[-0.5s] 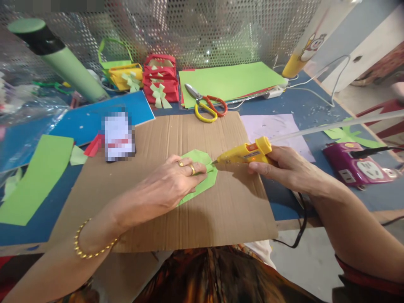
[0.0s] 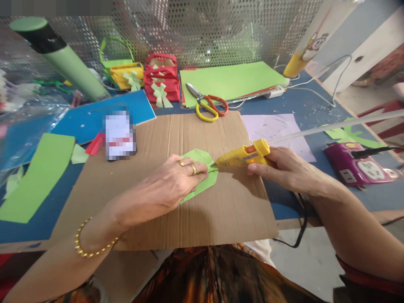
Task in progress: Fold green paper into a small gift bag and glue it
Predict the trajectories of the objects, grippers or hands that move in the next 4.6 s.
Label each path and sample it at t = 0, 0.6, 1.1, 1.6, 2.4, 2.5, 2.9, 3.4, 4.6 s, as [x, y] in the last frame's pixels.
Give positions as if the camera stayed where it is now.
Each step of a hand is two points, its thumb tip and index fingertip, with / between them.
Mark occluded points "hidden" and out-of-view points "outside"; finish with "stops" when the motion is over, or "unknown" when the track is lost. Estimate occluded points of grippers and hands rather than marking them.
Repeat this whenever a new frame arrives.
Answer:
yellow hot glue gun: [248, 156] [246, 156] [246, 156] [249, 155] [247, 156] [250, 155] [257, 148] [258, 145] [257, 145]
left hand: [195, 180]/[206, 183] [195, 181]/[202, 187] [193, 180]/[201, 187] [195, 180]/[202, 186] [194, 181]/[201, 185] [193, 180]/[201, 185] [195, 180]/[208, 175] [202, 187]/[208, 173] [205, 189]/[208, 164]
right hand: [242, 165]/[255, 174] [241, 165]/[264, 176] [240, 164]/[270, 174] [243, 164]/[273, 175] [242, 165]/[274, 175] [245, 164]/[273, 174] [253, 158]/[275, 167] [254, 155]/[266, 167] [252, 156]/[260, 162]

